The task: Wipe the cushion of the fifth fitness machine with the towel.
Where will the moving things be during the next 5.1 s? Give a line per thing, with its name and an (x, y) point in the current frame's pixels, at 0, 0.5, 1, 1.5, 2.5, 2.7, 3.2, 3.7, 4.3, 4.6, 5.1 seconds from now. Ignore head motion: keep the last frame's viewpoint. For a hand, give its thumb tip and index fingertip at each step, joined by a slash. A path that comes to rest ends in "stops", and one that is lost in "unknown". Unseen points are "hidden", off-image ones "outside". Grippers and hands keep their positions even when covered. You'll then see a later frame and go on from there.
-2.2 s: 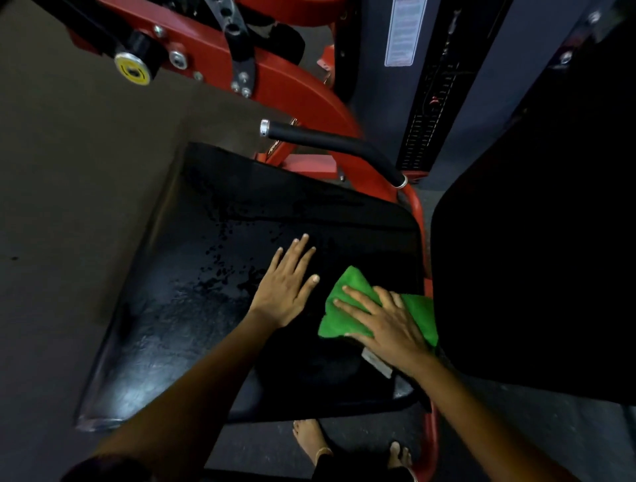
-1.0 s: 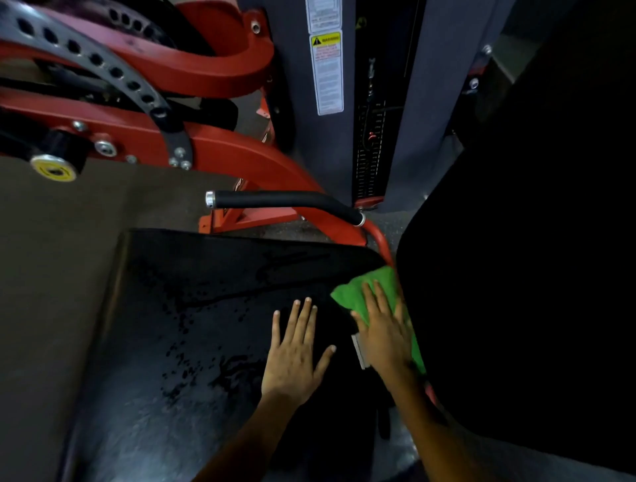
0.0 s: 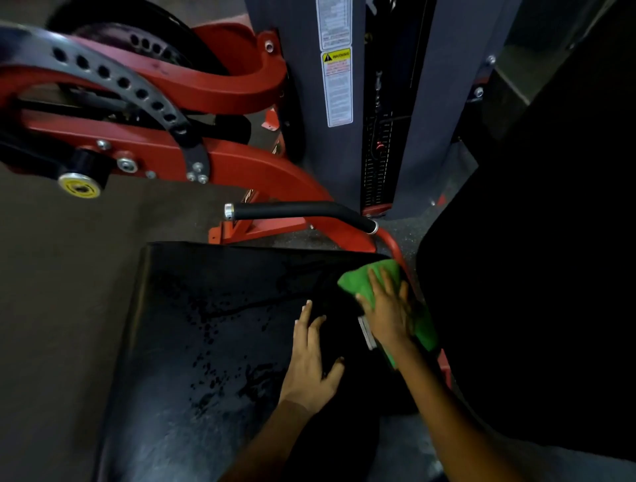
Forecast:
green microfiber towel: (390, 303) (374, 289) (348, 293) (338, 333) (327, 415) (314, 384) (264, 382) (245, 393) (239, 374) (201, 401) (188, 431)
left hand: (343, 356)/(327, 313) (309, 345)/(293, 320) (315, 333)/(279, 303) (311, 337)/(275, 301) (219, 386)/(204, 360) (199, 389)/(192, 355) (178, 390)/(168, 364) (146, 395)/(136, 372) (137, 403)/(129, 366) (56, 419)/(76, 387) (5, 454)/(77, 396)
right hand: (357, 292)/(368, 268) (343, 275)/(356, 253) (310, 282)/(320, 257) (300, 346)/(295, 313) (294, 442)/(282, 394) (265, 386)/(276, 347) (216, 395)/(217, 356) (198, 425)/(187, 386) (207, 416)/(191, 374) (152, 458)/(135, 417) outside/(130, 464)

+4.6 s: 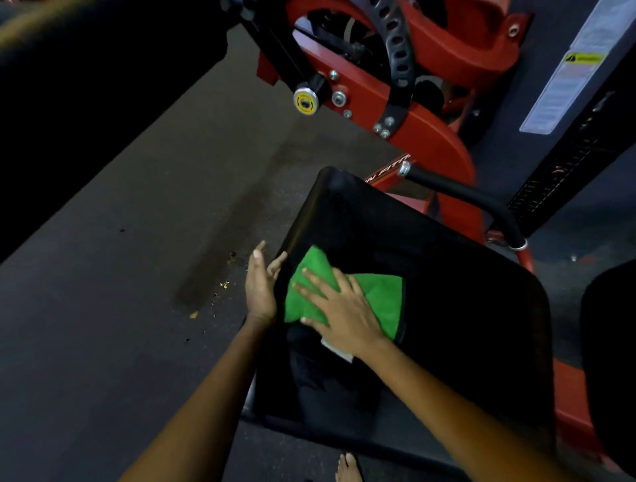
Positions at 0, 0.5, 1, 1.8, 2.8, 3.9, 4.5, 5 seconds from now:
green microfiber towel: (346, 298) (333, 313) (343, 271) (352, 234) (346, 203) (408, 257) (457, 296) (483, 286)
left hand: (256, 253)/(265, 241) (221, 258)/(261, 248) (298, 260)/(271, 244) (319, 260)/(275, 244) (317, 205)/(291, 204) (333, 221)/(327, 213) (390, 256)/(376, 238) (398, 252)/(379, 235)
right hand: (301, 316)/(296, 283) (299, 341)/(285, 311) (312, 283)/(294, 260) (316, 233)/(315, 209) (311, 202)/(312, 183) (377, 238)/(391, 217) (422, 280)/(425, 259) (449, 261)/(464, 240)

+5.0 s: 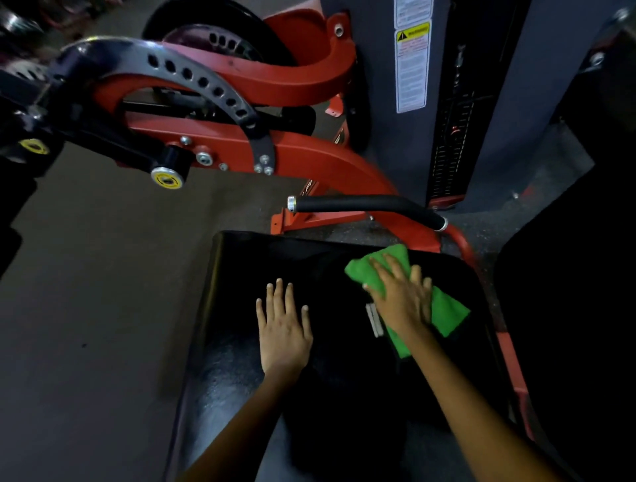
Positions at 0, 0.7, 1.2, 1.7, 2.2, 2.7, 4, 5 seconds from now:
green microfiber towel: (405, 298) (394, 312) (427, 360) (473, 393) (514, 444) outside outside (216, 451)
left hand: (304, 304)/(286, 288) (302, 307)/(285, 290) (301, 304)/(285, 283) (331, 338)/(319, 315) (403, 443)/(392, 402) (323, 478)/(335, 431) outside/(156, 474) outside
right hand: (365, 285)/(372, 257) (350, 309)/(354, 277) (386, 360)/(385, 327) (427, 372)/(432, 336) (467, 407)/(484, 373) outside/(419, 439) outside outside/(170, 426)

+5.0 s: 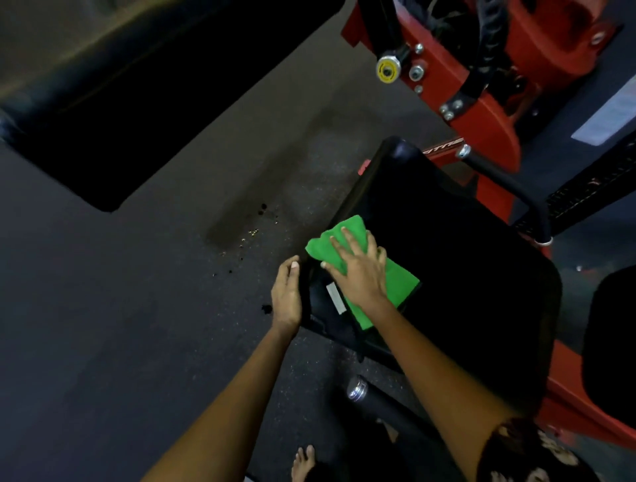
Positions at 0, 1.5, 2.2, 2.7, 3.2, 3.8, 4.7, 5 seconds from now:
green microfiber towel: (362, 268) (377, 192) (395, 164) (397, 160) (421, 163) (453, 181) (530, 247) (526, 249)
left hand: (295, 264)/(302, 257) (344, 241)/(311, 239) (360, 200)/(335, 208) (385, 176)/(362, 166) (393, 151)/(382, 134) (421, 154)/(412, 145) (477, 199)/(463, 186) (491, 212)/(475, 199)
right hand: (322, 263)/(331, 237) (341, 197)/(343, 184) (365, 169)/(364, 156) (367, 166)/(370, 157) (400, 137)/(413, 134) (431, 150)/(434, 164) (506, 210)/(508, 226) (504, 219)/(508, 223)

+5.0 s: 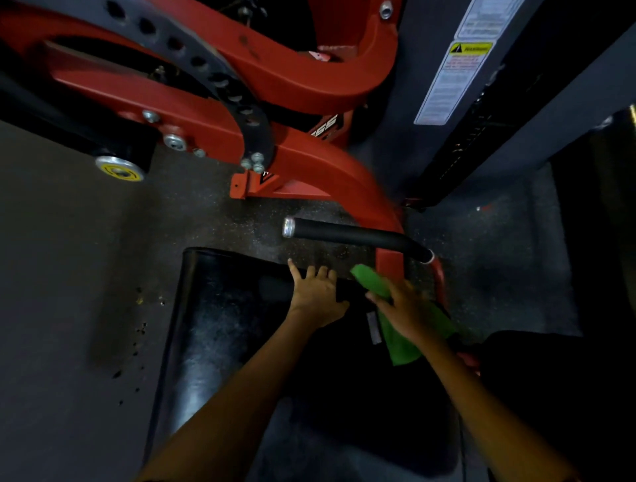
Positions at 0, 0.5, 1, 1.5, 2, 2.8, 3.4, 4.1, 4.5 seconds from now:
green microfiber towel: (402, 319) (434, 327) (360, 316) (223, 313) (203, 353) outside outside outside outside
left hand: (348, 297)/(330, 271) (351, 300)/(338, 271) (301, 313)/(289, 269) (198, 352)/(172, 324) (171, 480)/(136, 446) outside outside outside outside
right hand: (368, 292)/(378, 279) (414, 292)/(433, 290) (325, 292)/(340, 272) (177, 339)/(181, 300) (152, 384)/(160, 343) outside outside outside outside

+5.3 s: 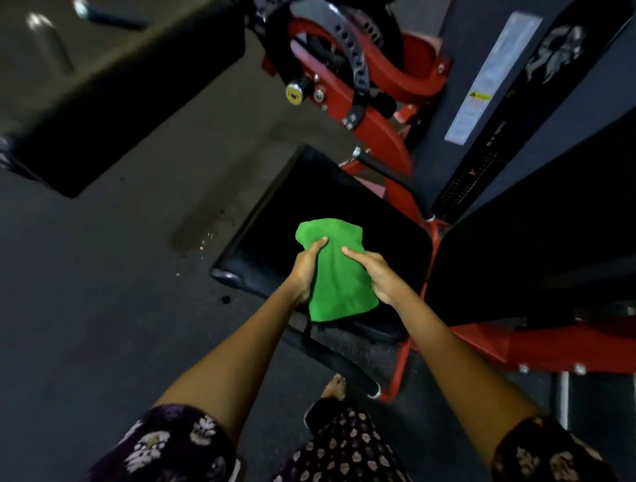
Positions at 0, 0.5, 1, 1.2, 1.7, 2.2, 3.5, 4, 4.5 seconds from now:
green microfiber towel: (336, 268) (337, 157) (424, 105) (472, 109) outside outside outside (613, 215) outside
left hand: (327, 241)/(338, 247) (314, 136)/(304, 141) (409, 65)/(402, 75) (462, 65)/(454, 77) outside/(635, 91) outside outside outside (587, 139)/(602, 127)
right hand: (339, 252)/(337, 254) (350, 136)/(361, 134) (451, 104)/(465, 95) (508, 107)/(533, 100) outside (606, 168)/outside (603, 188)/outside (550, 206)/(589, 162) (612, 170)/outside

